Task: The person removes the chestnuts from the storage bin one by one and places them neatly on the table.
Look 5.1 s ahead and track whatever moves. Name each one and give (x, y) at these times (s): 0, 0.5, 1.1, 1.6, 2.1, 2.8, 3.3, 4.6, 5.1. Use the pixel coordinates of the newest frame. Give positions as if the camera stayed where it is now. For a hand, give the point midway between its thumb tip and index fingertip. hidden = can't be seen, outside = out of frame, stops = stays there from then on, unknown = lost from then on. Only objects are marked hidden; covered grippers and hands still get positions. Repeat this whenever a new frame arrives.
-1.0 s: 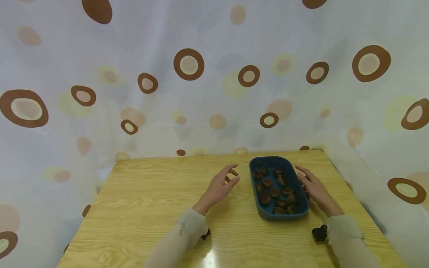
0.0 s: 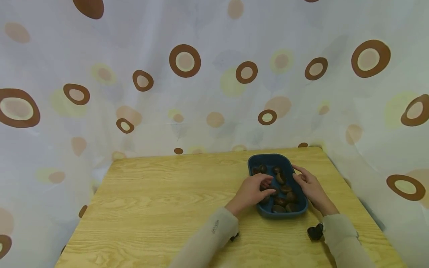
left hand: (277, 182) (277, 186) (277, 190) (279, 190) (281, 189) (281, 189) (282, 191) (286, 183) (283, 178)

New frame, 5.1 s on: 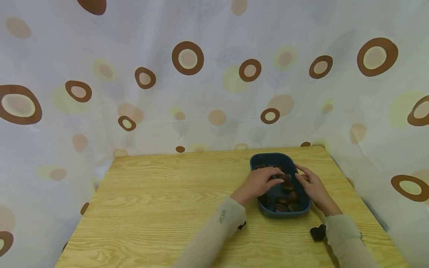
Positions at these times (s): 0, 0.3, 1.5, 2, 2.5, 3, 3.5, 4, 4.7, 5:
small dark brown chestnut: (286, 177) (279, 172) (224, 159) (205, 163) (195, 167) (193, 170) (194, 173) (195, 174) stops
left hand: (286, 177) (279, 172) (228, 161) (210, 163) (202, 167) (200, 171) (200, 173) (200, 173) (201, 173) (201, 169)

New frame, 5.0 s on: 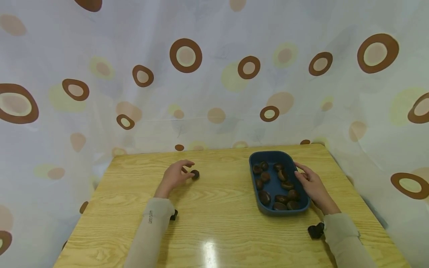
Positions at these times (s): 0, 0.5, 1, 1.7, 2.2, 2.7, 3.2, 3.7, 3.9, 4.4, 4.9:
glossy dark brown chestnut: (281, 199) (281, 199) (281, 199) (281, 199) (281, 199) (280, 194) (280, 190) (282, 184) (281, 181) (278, 174) (270, 172)
left hand: (200, 168) (223, 165) (259, 175) (289, 186) (287, 190) (286, 195) (288, 192) (288, 183) (286, 180) (283, 174) (275, 171)

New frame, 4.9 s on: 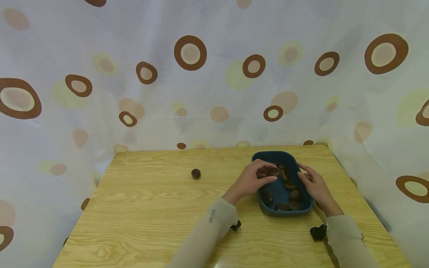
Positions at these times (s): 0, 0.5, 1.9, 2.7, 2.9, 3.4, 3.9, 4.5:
glossy dark brown chestnut: (273, 172) (258, 168) (215, 165) (209, 167) (209, 170) (209, 173) (208, 176) (207, 177)
left hand: (279, 172) (265, 167) (223, 165) (216, 166) (216, 169) (216, 173) (215, 175) (214, 176)

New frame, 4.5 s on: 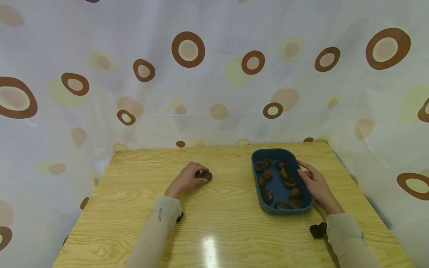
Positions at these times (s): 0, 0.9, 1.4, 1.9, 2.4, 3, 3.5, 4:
left hand: (214, 174) (218, 170) (250, 171) (287, 178) (295, 186) (297, 192) (298, 190) (299, 183)

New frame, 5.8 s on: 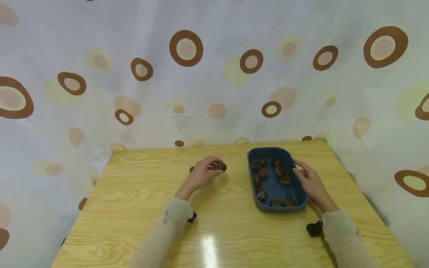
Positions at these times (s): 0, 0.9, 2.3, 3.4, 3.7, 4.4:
round brown chestnut: (221, 167) (215, 176) (218, 179) stops
left hand: (228, 165) (222, 174) (222, 177) (255, 171) (276, 175) (291, 179)

